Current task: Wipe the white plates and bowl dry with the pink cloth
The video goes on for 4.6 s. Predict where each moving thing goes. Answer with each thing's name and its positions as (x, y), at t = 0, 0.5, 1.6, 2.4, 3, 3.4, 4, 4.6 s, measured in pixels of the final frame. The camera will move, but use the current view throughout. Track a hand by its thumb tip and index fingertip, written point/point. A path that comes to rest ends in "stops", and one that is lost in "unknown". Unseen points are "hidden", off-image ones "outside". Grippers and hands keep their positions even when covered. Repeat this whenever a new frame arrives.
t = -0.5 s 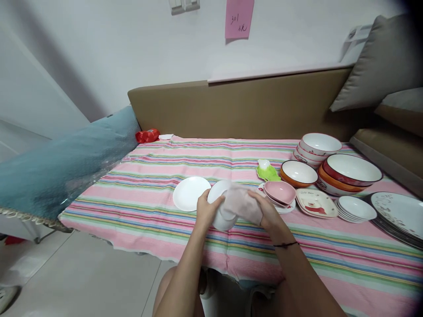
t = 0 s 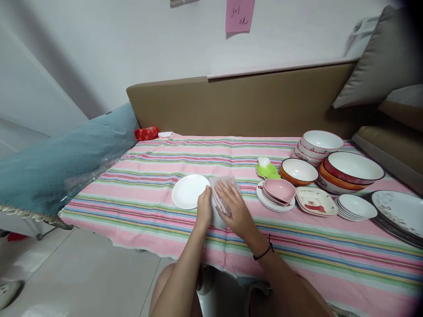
white floral plate with dark rim: (221, 204) (223, 205) (227, 201) (222, 193) (231, 194) (215, 184) (224, 186) (241, 203)
pale pink cloth: (224, 193) (229, 188) (245, 190) (242, 185) (248, 186) (214, 206) (245, 193) (268, 187)
left hand: (211, 185)/(218, 190) (213, 185)/(223, 191) (210, 187)/(216, 191) (198, 183)/(205, 182) (214, 184)/(218, 186) (195, 180)/(201, 177) (201, 182)/(205, 181) (222, 187)/(223, 188)
right hand: (218, 206)/(215, 186) (229, 198)/(226, 179) (242, 190)/(245, 177) (240, 191)/(244, 174) (245, 187)/(253, 173) (205, 222)/(210, 201) (245, 190)/(248, 178) (267, 180)/(263, 196)

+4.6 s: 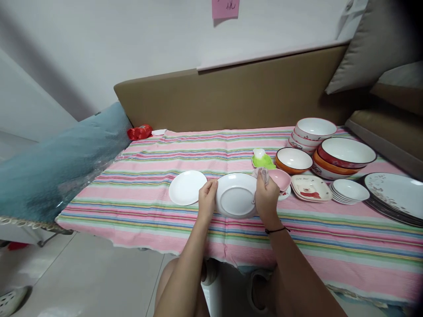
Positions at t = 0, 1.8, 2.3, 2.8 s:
white floral plate with dark rim: (237, 195) hidden (196, 189) hidden
pale pink cloth: (263, 178) (226, 188) (215, 201) (237, 201)
right hand: (261, 170)/(259, 187) (216, 201)/(218, 182) (220, 219)/(207, 200) (226, 217)/(226, 197)

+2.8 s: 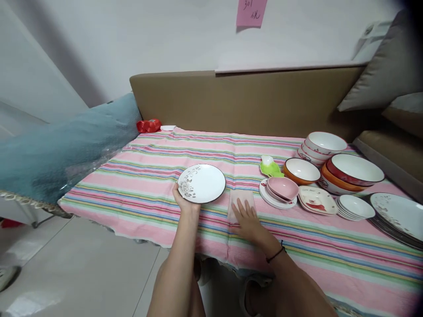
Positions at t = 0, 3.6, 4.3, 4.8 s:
right hand: (231, 218)/(232, 199) outside (246, 203)/(249, 201) (240, 202)/(241, 199)

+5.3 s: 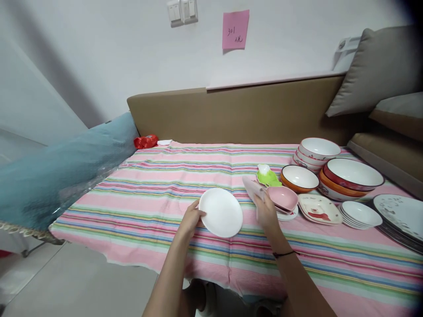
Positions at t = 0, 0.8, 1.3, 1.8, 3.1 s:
pale pink cloth: (232, 220) (221, 220) (234, 220) (227, 231) (230, 203)
left hand: (206, 214)/(207, 199) (204, 195)/(215, 198) (206, 200)/(207, 203) unknown

